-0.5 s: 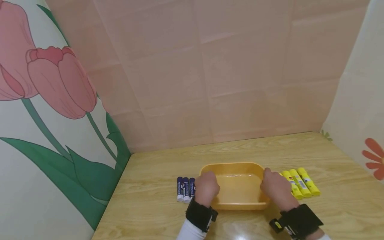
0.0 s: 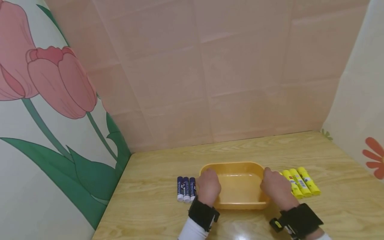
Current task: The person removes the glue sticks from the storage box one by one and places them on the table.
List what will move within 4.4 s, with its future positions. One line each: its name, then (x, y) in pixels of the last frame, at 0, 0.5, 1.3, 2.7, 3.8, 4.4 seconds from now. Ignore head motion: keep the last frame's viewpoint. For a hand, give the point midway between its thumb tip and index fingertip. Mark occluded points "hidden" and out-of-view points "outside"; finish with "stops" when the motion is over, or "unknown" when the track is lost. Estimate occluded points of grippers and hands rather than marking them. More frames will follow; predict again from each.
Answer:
dark blue glue stick with white base: hidden hidden hidden (216, 169) (212, 172) (194, 170)
left hand: (223, 181) (225, 182) (225, 177) (226, 172) (223, 172) (206, 168)

